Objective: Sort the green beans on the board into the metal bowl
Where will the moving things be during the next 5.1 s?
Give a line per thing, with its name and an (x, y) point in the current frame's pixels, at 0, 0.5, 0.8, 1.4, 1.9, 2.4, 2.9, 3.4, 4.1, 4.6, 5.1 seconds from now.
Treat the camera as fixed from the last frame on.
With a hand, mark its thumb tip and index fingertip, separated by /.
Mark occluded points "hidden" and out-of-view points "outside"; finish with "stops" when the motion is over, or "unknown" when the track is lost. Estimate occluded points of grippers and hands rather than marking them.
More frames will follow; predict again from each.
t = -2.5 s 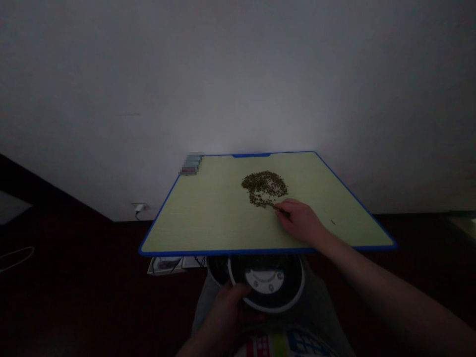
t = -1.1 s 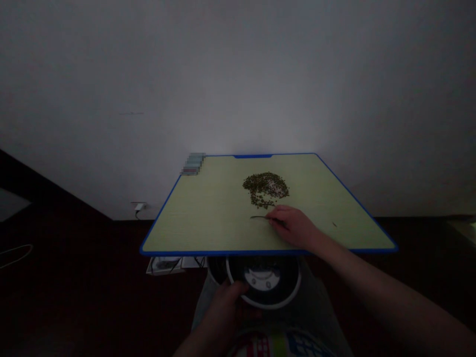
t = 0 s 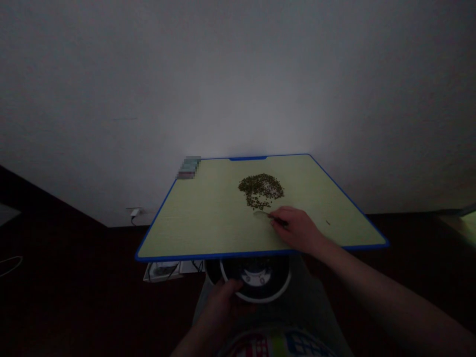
small curved scraper with dark handle: (269, 215) (269, 209) (269, 209) (268, 209) (267, 209) (265, 207) (263, 205) (257, 215) (265, 249) (293, 223) (275, 209)
metal bowl: (255, 273) (255, 273) (255, 273) (255, 274) (255, 274) (256, 274) (255, 274) (256, 274) (260, 273) (287, 274) (273, 273)
left hand: (243, 282)/(245, 272) (243, 282)/(246, 273) (242, 282)/(246, 273) (242, 282)/(245, 273) (242, 283)/(244, 274) (242, 283)/(244, 274) (242, 282)/(243, 273) (242, 282)/(243, 276) (247, 280)/(248, 275) (272, 280)/(272, 268) (259, 279)/(262, 270)
right hand: (273, 222)/(267, 222) (272, 215)/(266, 215) (272, 214)/(267, 216) (271, 212)/(265, 214) (269, 212)/(263, 211) (268, 210)/(263, 210) (267, 209)/(261, 210) (261, 218)/(254, 221) (272, 249)/(266, 255) (295, 229)/(289, 229) (279, 213)/(271, 211)

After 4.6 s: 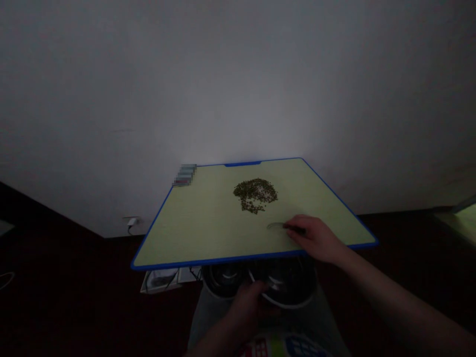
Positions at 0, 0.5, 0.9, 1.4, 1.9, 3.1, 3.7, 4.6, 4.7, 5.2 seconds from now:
small curved scraper with dark handle: (286, 226) (269, 213) stops
metal bowl: (283, 278) (269, 277) (263, 277) stops
left hand: (268, 284)/(269, 272) (256, 284)/(259, 275) (249, 283)/(251, 272) (249, 284)/(249, 272) (248, 283)/(249, 274) (248, 284)/(248, 273) (248, 286)/(249, 275) stops
right hand: (288, 231)/(282, 232) (273, 216)/(266, 215) stops

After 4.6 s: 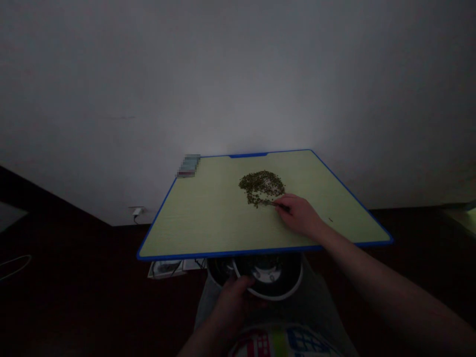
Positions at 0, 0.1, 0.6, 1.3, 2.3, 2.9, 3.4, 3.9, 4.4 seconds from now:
small curved scraper with dark handle: (274, 203) (275, 203) (274, 206) (274, 203) (269, 215) (270, 224) (275, 248) (289, 250) (279, 205)
right hand: (278, 207)/(270, 206) (277, 206)/(270, 206) (278, 208)/(271, 208) (277, 206)/(269, 206) (274, 217)/(268, 219) (275, 225)/(269, 229) (285, 246)/(277, 250) (296, 247)/(287, 247) (283, 210)/(276, 207)

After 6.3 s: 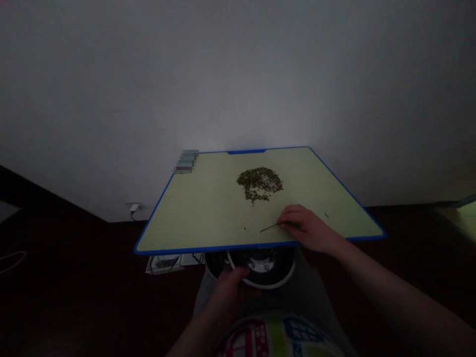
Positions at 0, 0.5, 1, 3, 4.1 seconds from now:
small curved scraper with dark handle: (277, 225) (296, 245) (316, 237) (284, 197) (279, 197)
metal bowl: (261, 263) (276, 261) (293, 264) (292, 256) (292, 256)
metal bowl: (217, 264) (217, 264) (217, 264) (226, 267) (240, 268)
left hand: (250, 269)/(249, 262) (259, 268)/(259, 257) (277, 268)/(278, 261) (210, 277)/(211, 273) (223, 275)/(224, 272)
right hand: (281, 224)/(276, 229) (302, 242)/(294, 244) (320, 237)/(314, 240) (288, 201)/(282, 200) (283, 200)/(276, 201)

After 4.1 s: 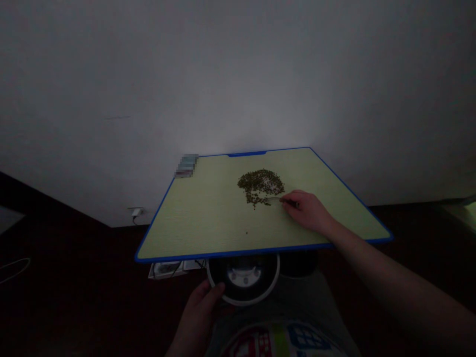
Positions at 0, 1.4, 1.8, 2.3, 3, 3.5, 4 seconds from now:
small curved scraper with dark handle: (281, 199) (273, 199) (269, 199) (264, 204) (258, 217) (253, 230) (253, 238)
metal bowl: (243, 275) (246, 272) (244, 269) (243, 268) (251, 267) stops
left hand: (226, 282)/(228, 278) (230, 279)/(233, 274) (228, 275)/(231, 270) (229, 274)/(232, 270) (237, 270)/(238, 269) stops
right hand: (285, 203)/(278, 203) (276, 202)/(270, 203) (271, 202)/(266, 203) (267, 208)/(261, 208) (261, 224)/(256, 222) (259, 236)/(255, 240) (259, 243)/(253, 247)

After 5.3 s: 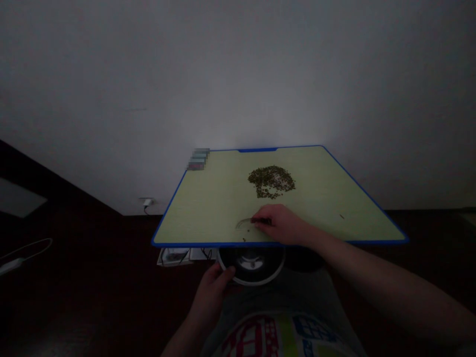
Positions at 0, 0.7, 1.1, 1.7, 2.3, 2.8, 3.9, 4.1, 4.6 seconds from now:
small curved scraper with dark handle: (252, 220) (262, 235) (266, 243) (300, 205) (293, 196) stops
right hand: (257, 224)/(251, 225) (266, 238)/(262, 243) (273, 243)/(267, 248) (304, 210)/(298, 210) (296, 199)/(289, 198) (295, 201)/(288, 200) (297, 202)/(291, 201) (295, 201)/(289, 199) (293, 203)/(288, 201)

